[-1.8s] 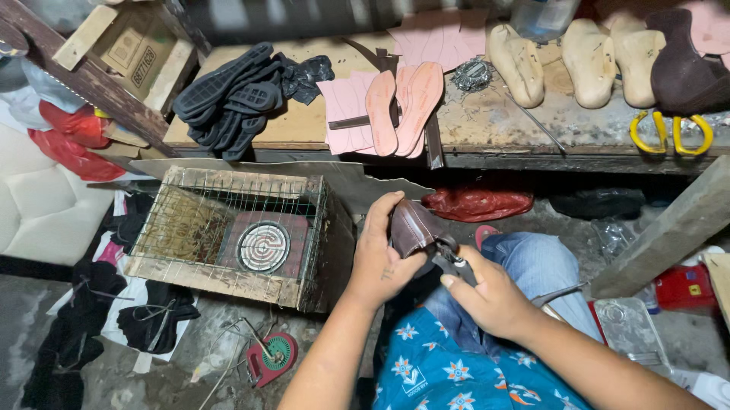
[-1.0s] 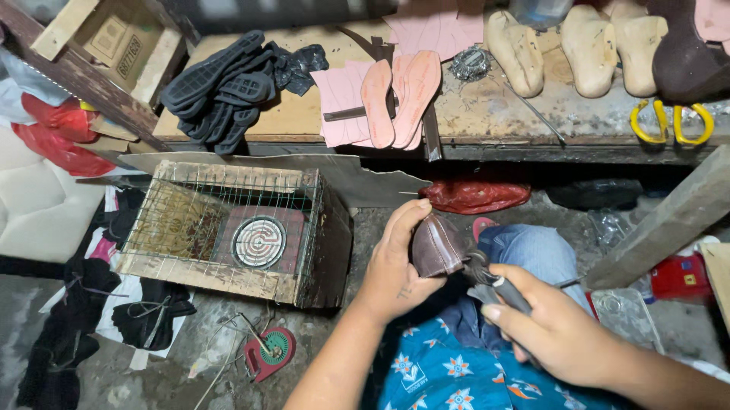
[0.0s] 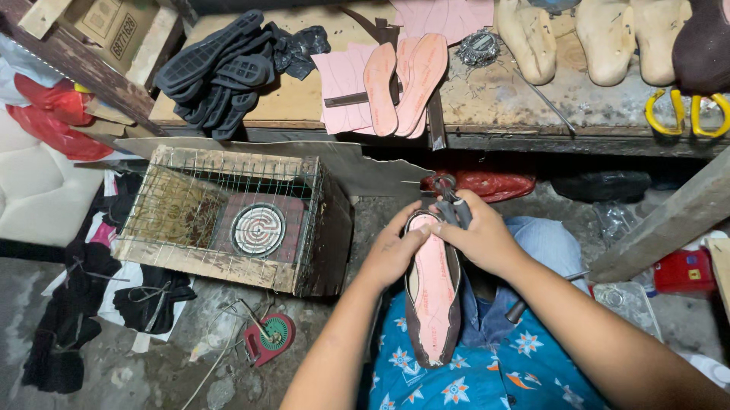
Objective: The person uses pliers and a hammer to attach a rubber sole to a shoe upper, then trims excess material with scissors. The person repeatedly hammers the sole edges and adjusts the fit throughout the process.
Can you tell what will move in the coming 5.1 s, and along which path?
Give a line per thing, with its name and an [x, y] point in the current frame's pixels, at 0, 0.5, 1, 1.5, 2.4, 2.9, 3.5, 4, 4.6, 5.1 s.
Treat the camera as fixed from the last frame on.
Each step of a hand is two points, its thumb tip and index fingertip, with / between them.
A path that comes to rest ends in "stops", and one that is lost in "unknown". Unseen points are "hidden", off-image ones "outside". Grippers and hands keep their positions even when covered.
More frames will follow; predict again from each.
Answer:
brown shoe on a wooden last: [432, 290] [426, 285] [419, 273] [447, 301] [440, 267] [458, 249] [462, 237] [482, 240] stops
gray-handled pincer pliers: [449, 203] [470, 235] [496, 235] [498, 246] [537, 251] [503, 267] [513, 242] [465, 264] [458, 271] [458, 271]
left hand: [425, 233]/[421, 206] [413, 234]/[423, 209] [415, 255]/[414, 236] [440, 297]/[446, 271] [438, 259]/[427, 244] [423, 255]/[433, 250] [428, 238]/[430, 220] [429, 260]/[432, 240] [428, 268]/[432, 249] [428, 268]/[438, 236]
right hand: [435, 227]/[440, 208] [456, 237]/[449, 223] [472, 255]/[475, 225] [482, 287]/[471, 238] [490, 293]/[500, 228] [524, 287]/[494, 245] [499, 261]/[505, 244] [462, 285]/[470, 260] [463, 293]/[473, 273] [463, 294]/[472, 279]

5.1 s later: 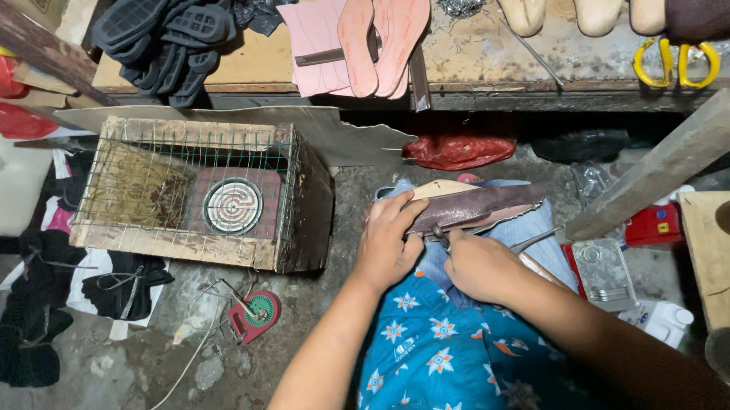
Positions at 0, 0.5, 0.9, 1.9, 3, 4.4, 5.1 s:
gray-handled pincer pliers: [444, 238] [443, 237] [441, 237] [446, 245] [467, 231] [497, 251] [517, 197]
left hand: [415, 237]/[424, 203] [424, 237]/[426, 204] [424, 236]/[423, 200] [426, 230]/[423, 200] [434, 230]/[431, 196] [464, 219]/[456, 190] [470, 214]/[454, 189]
right hand: [450, 260]/[458, 244] [453, 258]/[462, 243] [451, 254]/[462, 242] [453, 269]/[460, 254] [489, 249]/[488, 231] [482, 240]/[470, 235] [506, 213]/[523, 211]

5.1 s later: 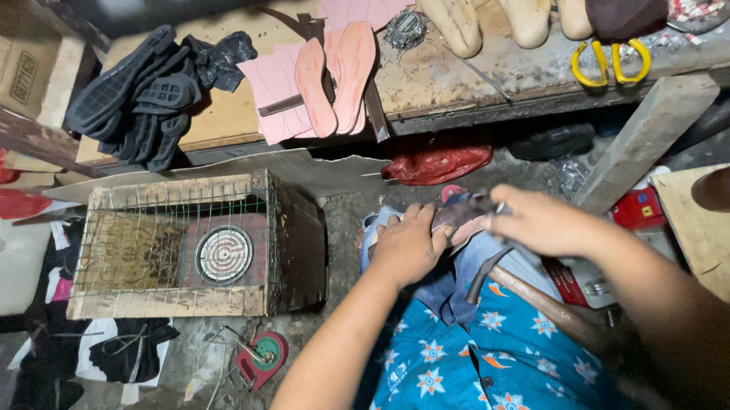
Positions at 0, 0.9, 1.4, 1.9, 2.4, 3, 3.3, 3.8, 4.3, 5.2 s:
brown shoe on a wooden last: [454, 219] [455, 230] [447, 224] [441, 226] [443, 224] [437, 235] [436, 224] [459, 217] [453, 223] [447, 221]
gray-handled pincer pliers: [488, 207] [532, 75] [538, 81] [538, 81] [538, 81] [538, 81] [538, 81] [538, 81] [536, 75] [492, 227]
wooden-handled hammer: [542, 303] [542, 303] [522, 282] [497, 234] [457, 236] [535, 302] [547, 324] stops
left hand: [448, 230]/[431, 207] [434, 252]/[429, 213] [407, 250]/[396, 222] [405, 243]/[401, 220] [404, 243]/[401, 222] [396, 253]/[383, 226] [403, 224]/[396, 180] [452, 242]/[447, 193] [449, 232]/[446, 206] [453, 237]/[457, 207]
right hand: [482, 224]/[500, 218] [516, 119]/[538, 86] [531, 310]/[535, 296] [498, 247]/[508, 226] [465, 256]/[467, 234] [536, 325]/[537, 309] [476, 272]/[484, 206] [472, 207]/[480, 210] [532, 93]/[541, 62] [498, 247]/[512, 230]

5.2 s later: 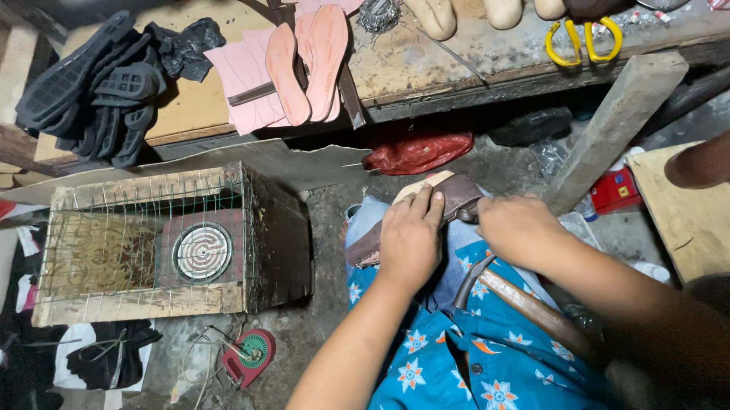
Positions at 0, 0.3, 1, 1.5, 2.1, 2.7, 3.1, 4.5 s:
brown shoe on a wooden last: [428, 208] [421, 210] [438, 203] [441, 201] [423, 208] [411, 212] [407, 215] [414, 211]
gray-handled pincer pliers: [472, 213] [476, 219] [469, 217] [464, 216] [475, 243] [419, 254] [411, 253] [421, 237]
left hand: [434, 224]/[437, 193] [440, 228]/[441, 197] [439, 217]/[429, 184] [441, 205]/[426, 196] [402, 245]/[389, 199] [385, 260]/[385, 214] [385, 263]/[383, 229] [394, 240]/[401, 211]
right hand: [480, 232]/[492, 215] [481, 233]/[492, 217] [482, 220]/[483, 212] [488, 221]/[487, 213] [464, 249]/[448, 231] [414, 277]/[410, 266] [413, 269]/[411, 245] [443, 239]/[441, 232]

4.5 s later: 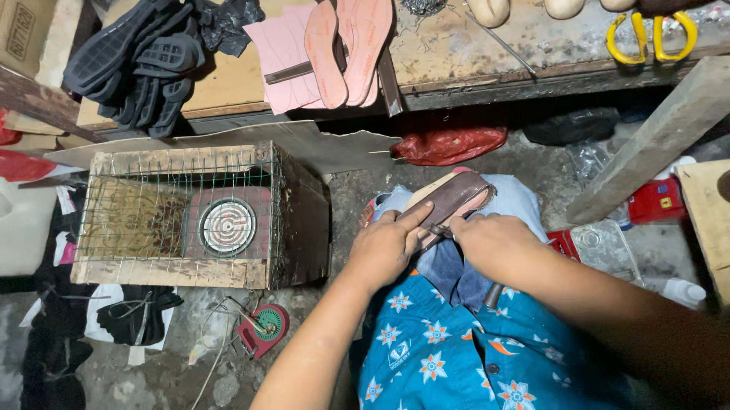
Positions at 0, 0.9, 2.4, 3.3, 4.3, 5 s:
brown shoe on a wooden last: [443, 205] [449, 199] [452, 198] [446, 221] [449, 217] [447, 195]
gray-handled pincer pliers: [447, 232] [459, 222] [510, 64] [521, 56] stops
wooden-handled hammer: [502, 292] [502, 292] [502, 292] [573, 293] [480, 299] [485, 237]
left hand: [419, 232]/[429, 204] [435, 219]/[428, 189] [460, 217]/[424, 208] [410, 242]/[417, 227] [417, 244]/[416, 233] [408, 239]/[402, 200]
right hand: [469, 236]/[467, 228] [481, 226]/[481, 219] [508, 91]/[525, 49] [544, 308]/[551, 280] [473, 268]/[470, 228] [490, 244]/[489, 205]

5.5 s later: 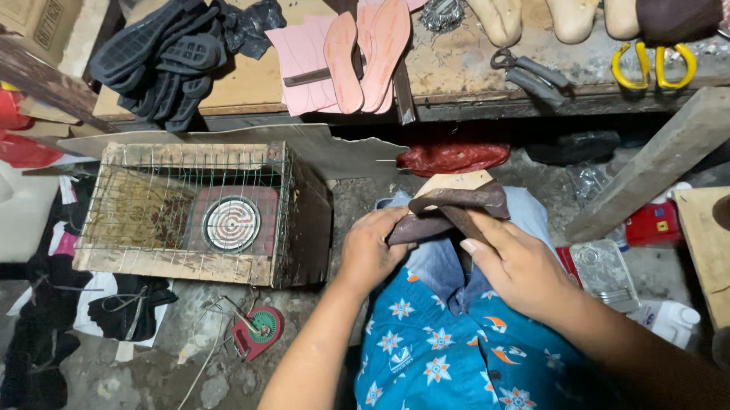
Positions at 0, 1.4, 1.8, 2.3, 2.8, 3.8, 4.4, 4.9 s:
brown shoe on a wooden last: [449, 207] [438, 205] [444, 221] [420, 223] [420, 224] [483, 280] [485, 295] [426, 185]
wooden-handled hammer: [470, 225] [539, 304] stops
left hand: [411, 247]/[406, 209] [409, 246]/[426, 228] [399, 213]/[445, 204] [382, 207]/[435, 206] [380, 207]/[431, 208] [469, 242]/[505, 253] [472, 259]/[496, 264] [390, 164]/[435, 160]
right hand: [467, 249]/[460, 209] [540, 275]/[538, 249] [467, 218]/[468, 197] [472, 201]/[459, 202] [463, 219]/[450, 223] [470, 355]/[448, 284] [472, 301]/[463, 295] [555, 213]/[519, 214]

